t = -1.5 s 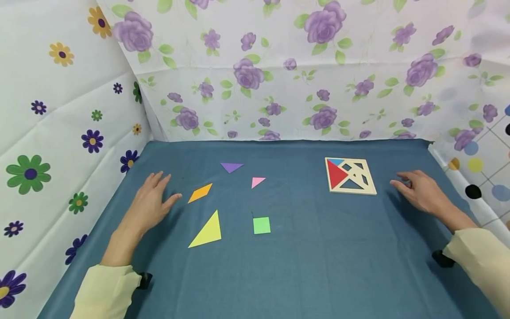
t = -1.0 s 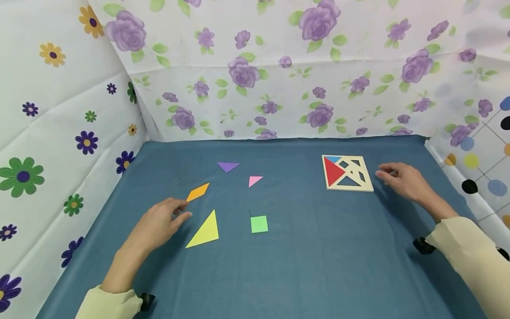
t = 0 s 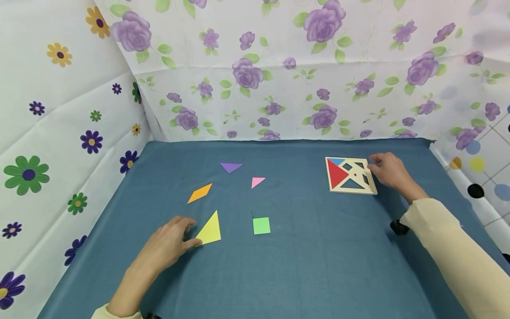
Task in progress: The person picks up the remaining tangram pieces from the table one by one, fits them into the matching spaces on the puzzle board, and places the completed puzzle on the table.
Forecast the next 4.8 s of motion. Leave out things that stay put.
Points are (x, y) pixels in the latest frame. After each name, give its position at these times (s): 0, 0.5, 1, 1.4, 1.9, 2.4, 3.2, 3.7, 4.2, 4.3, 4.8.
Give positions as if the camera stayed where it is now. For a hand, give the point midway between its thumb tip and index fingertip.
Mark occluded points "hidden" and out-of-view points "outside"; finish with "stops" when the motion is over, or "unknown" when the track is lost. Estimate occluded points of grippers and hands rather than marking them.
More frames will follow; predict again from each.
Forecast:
wooden tangram puzzle board: (351, 175) (351, 176) (351, 176) (350, 176) (345, 177) (339, 181) (322, 191) (315, 195) (314, 197) (313, 198) (311, 200)
left hand: (198, 233) (200, 235) (200, 235) (201, 237) (200, 238) (199, 238) (199, 236) (200, 236) (202, 236) (204, 235) (212, 228)
right hand: (363, 161) (360, 159) (358, 165) (360, 163) (355, 167) (347, 167) (332, 179) (326, 183) (322, 181) stops

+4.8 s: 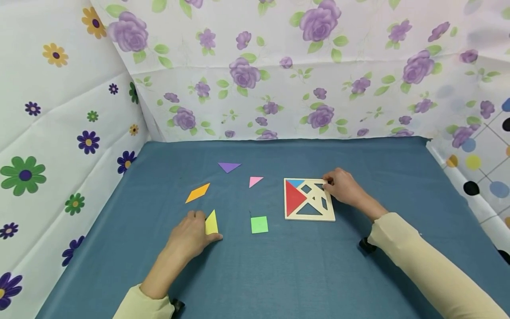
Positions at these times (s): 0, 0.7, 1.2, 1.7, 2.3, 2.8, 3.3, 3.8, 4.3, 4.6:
large yellow triangle piece: (210, 228) (211, 227) (213, 225) (209, 216) (204, 234) (201, 231) (204, 229) (202, 229) (203, 226) (204, 224)
left hand: (209, 228) (210, 229) (210, 229) (217, 221) (210, 215) (203, 220) (201, 221) (199, 223) stops
right hand: (317, 182) (318, 185) (318, 183) (318, 181) (318, 182) (318, 182) (322, 186) (325, 205) (326, 219) (327, 219)

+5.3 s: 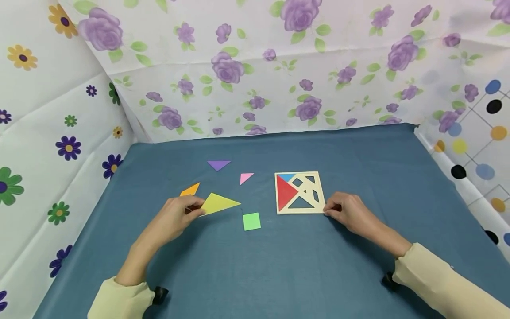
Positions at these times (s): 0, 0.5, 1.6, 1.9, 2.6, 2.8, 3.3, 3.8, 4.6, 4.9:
large yellow triangle piece: (216, 205) (249, 197) (285, 192) (290, 192) (299, 196) (300, 197) (302, 200) (303, 204) stops
left hand: (205, 212) (236, 204) (272, 195) (277, 197) (285, 200) (286, 201) (287, 203) stops

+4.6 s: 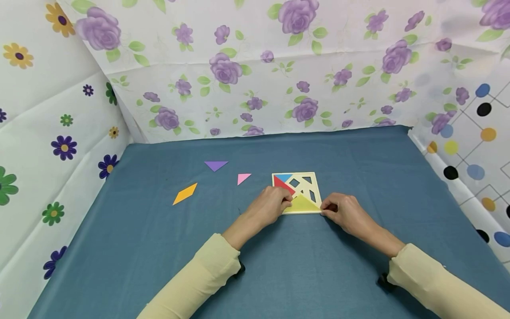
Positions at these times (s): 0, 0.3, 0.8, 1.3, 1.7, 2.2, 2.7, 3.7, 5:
left hand: (287, 204) (285, 205) (288, 199) (286, 199) (285, 199) (285, 205) (289, 208) (288, 212) (190, 189)

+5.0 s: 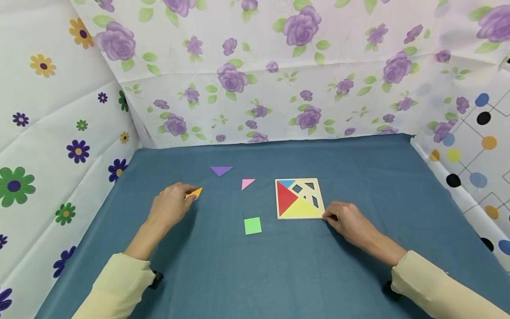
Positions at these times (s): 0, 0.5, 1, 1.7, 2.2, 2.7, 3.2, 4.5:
orange parallelogram piece: (194, 194) (194, 194) (193, 196) (196, 194) (196, 193) (196, 192) (200, 183) (279, 179)
left hand: (196, 192) (187, 194) (188, 197) (195, 194) (194, 194) (195, 193) (201, 182) (276, 167)

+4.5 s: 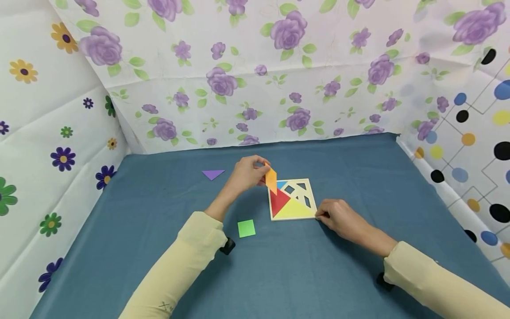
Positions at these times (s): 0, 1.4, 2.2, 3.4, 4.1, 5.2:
orange parallelogram piece: (271, 181) (305, 191) (308, 198) (309, 202) stops
left hand: (267, 168) (298, 181) (302, 188) (299, 189) (299, 193) (298, 194)

